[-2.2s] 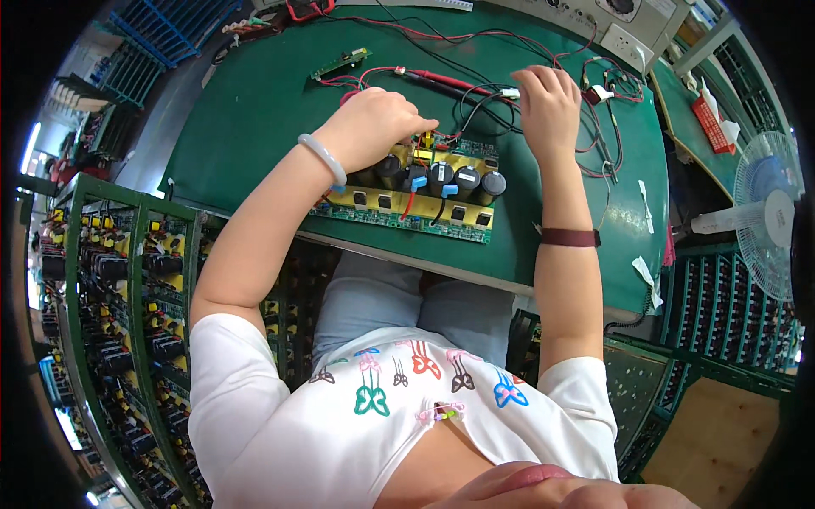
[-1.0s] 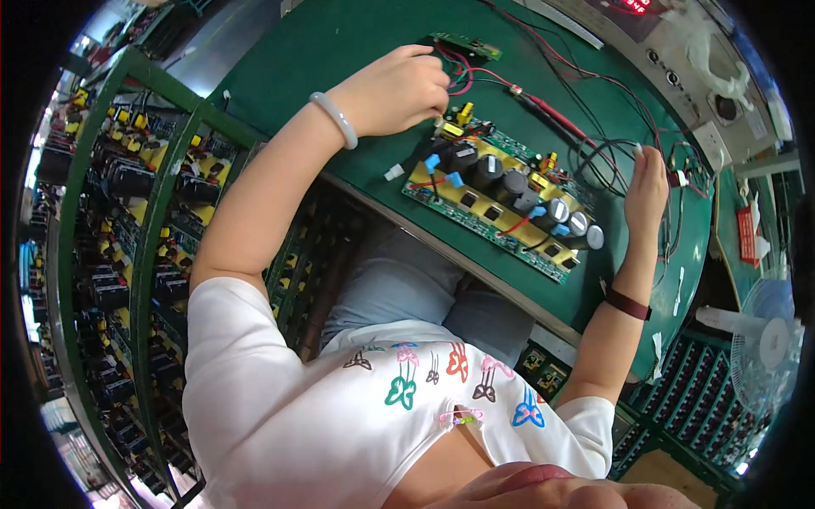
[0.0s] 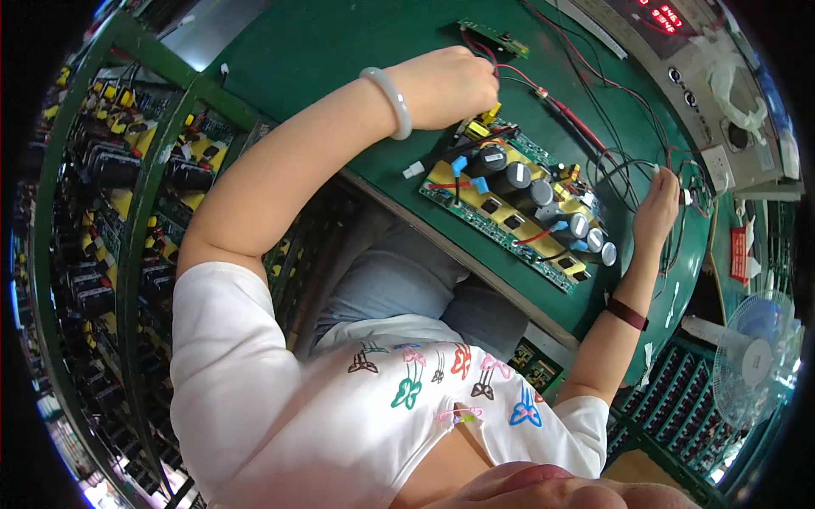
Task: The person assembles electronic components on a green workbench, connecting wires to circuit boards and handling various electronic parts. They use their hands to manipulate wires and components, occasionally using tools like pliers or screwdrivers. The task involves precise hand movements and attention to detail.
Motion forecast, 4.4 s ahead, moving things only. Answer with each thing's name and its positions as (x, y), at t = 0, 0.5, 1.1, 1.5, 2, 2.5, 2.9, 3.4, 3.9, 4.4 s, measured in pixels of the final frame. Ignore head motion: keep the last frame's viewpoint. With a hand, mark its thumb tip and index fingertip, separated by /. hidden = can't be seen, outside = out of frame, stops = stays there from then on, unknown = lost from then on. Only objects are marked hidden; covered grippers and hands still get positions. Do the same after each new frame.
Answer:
pink wire harness with plug: (488, 61) (443, 66) stops
black cable with white connector: (427, 163) (427, 163) (535, 77) (563, 82) (592, 89) (610, 143) (611, 167) (605, 167) (577, 85) (579, 89)
looped black cable with white connector: (633, 163) (620, 151) (623, 151) (621, 150) (614, 145) stops
test lead with translucent connector: hidden hidden hidden hidden (693, 192) (639, 173) (629, 183) (620, 178) (597, 92) (594, 94)
left hand: (468, 109)/(465, 106) (433, 169)/(456, 136) (541, 77)/(542, 66) (589, 78)/(590, 76) (599, 96)/(612, 80) (607, 144)/(620, 141) (605, 167)/(610, 164) (602, 163)/(610, 163) (576, 89)/(579, 77) (568, 113)/(574, 102)
right hand: (657, 173)/(660, 167) (645, 163)/(650, 160) (646, 168)/(651, 160) (642, 164)/(647, 164) (692, 198)/(699, 189) (642, 179)/(654, 178) (629, 190)/(641, 192) (625, 184)/(631, 180) (634, 168)/(652, 147) (678, 197)/(687, 187)

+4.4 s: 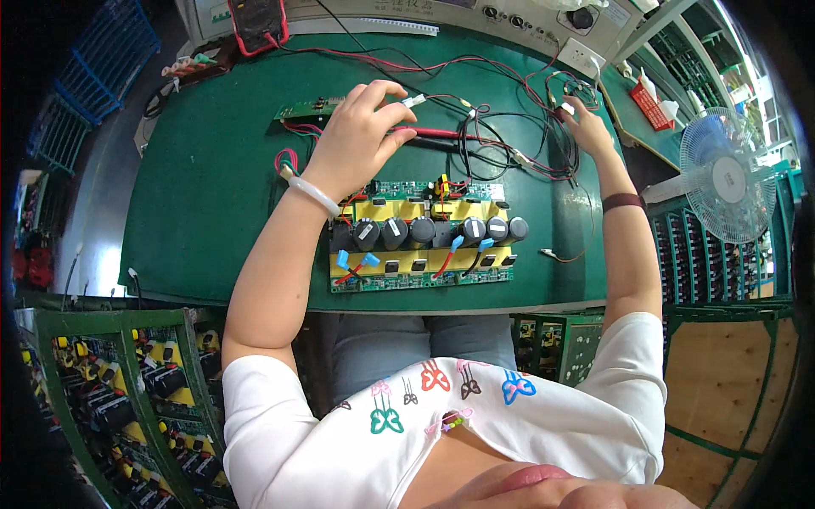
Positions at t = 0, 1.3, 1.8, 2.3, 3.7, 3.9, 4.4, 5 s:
black cable with white connector: (405, 103) (412, 125) stops
test lead with translucent connector: (419, 99) (445, 114) stops
gray test probe with yellow wire: (574, 168) (583, 166) (633, 200) (493, 279) (440, 310) (439, 308) (440, 309) (468, 302)
left hand: (409, 133)/(407, 119) (556, 323)/(572, 256) (509, 370)/(522, 360) (344, 313)/(338, 306) (358, 296)/(369, 289) (364, 299)/(372, 289) (362, 295)/(369, 286) (358, 295)/(369, 289)
right hand: (562, 111)/(564, 96) (569, 161)/(571, 164) (641, 174)/(623, 170) (467, 286)/(472, 263) (415, 303)/(421, 292) (415, 303)/(423, 294) (410, 300)/(420, 291) (443, 290)/(454, 286)

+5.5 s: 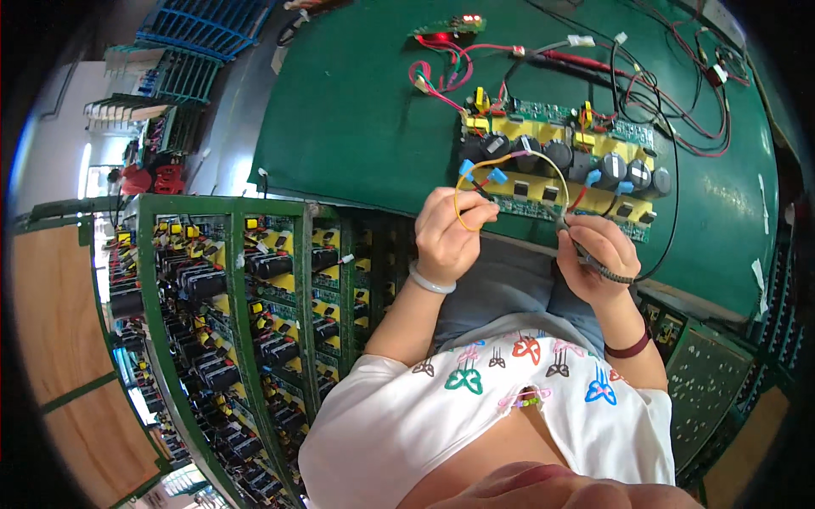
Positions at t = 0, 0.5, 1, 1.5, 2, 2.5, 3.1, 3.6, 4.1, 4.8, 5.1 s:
gray test probe with yellow wire: (582, 251) (582, 249) (619, 219) (605, 85) (596, 90) (593, 94) (565, 76) (559, 78) (553, 81) (609, 63) (731, 150)
left hand: (483, 209)/(494, 209) (483, 215)/(494, 207) (483, 210)/(496, 208) (485, 217)/(494, 212) (487, 222)/(490, 214) (485, 216)/(495, 211) (483, 217)/(495, 213) (484, 219)/(495, 216) (484, 214)/(495, 210) (493, 200)/(496, 202) (676, 263)/(701, 256)
right hand: (565, 230)/(573, 229) (562, 229)/(570, 228) (605, 204)/(612, 199) (583, 97)/(593, 95) (580, 101)/(591, 95) (580, 105)/(592, 96) (545, 92)/(554, 80) (542, 96)/(552, 88) (541, 98)/(549, 89) (582, 81)/(590, 60) (723, 135)/(726, 118)

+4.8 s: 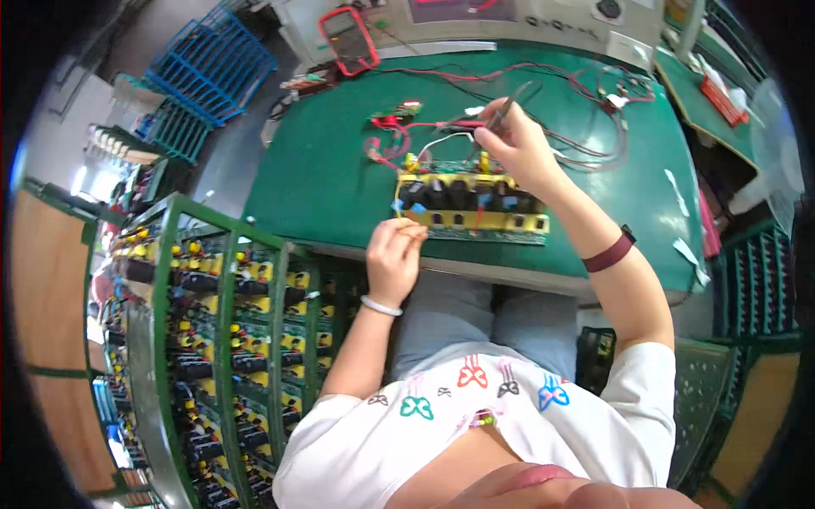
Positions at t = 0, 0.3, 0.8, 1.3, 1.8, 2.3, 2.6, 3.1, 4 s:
pink wire harness with plug: (374, 150) (374, 150) (374, 150) (374, 150) (378, 150) (384, 136) (388, 132) (390, 132) (371, 149)
test lead with translucent connector: (479, 109) (479, 109) (479, 109) (479, 109) (484, 108) (492, 102) (533, 95) (541, 113) (557, 158)
gray test probe with yellow wire: (498, 117) (632, 159) (632, 179) stops
left hand: (425, 231)/(426, 231) (580, 253)/(597, 237) (541, 295)/(558, 275) (377, 271)/(381, 260) (400, 170)/(401, 164) (413, 165)/(420, 161) (410, 162)/(413, 164) (404, 159)/(405, 162) (540, 219)/(526, 186)
right hand: (484, 135)/(491, 119) (625, 150)/(628, 136) (619, 113)/(623, 108) (615, 105)/(616, 92) (499, 107)/(493, 97) (496, 110)/(495, 102) (498, 112)/(499, 106) (495, 119)/(484, 97) (689, 228)/(691, 223)

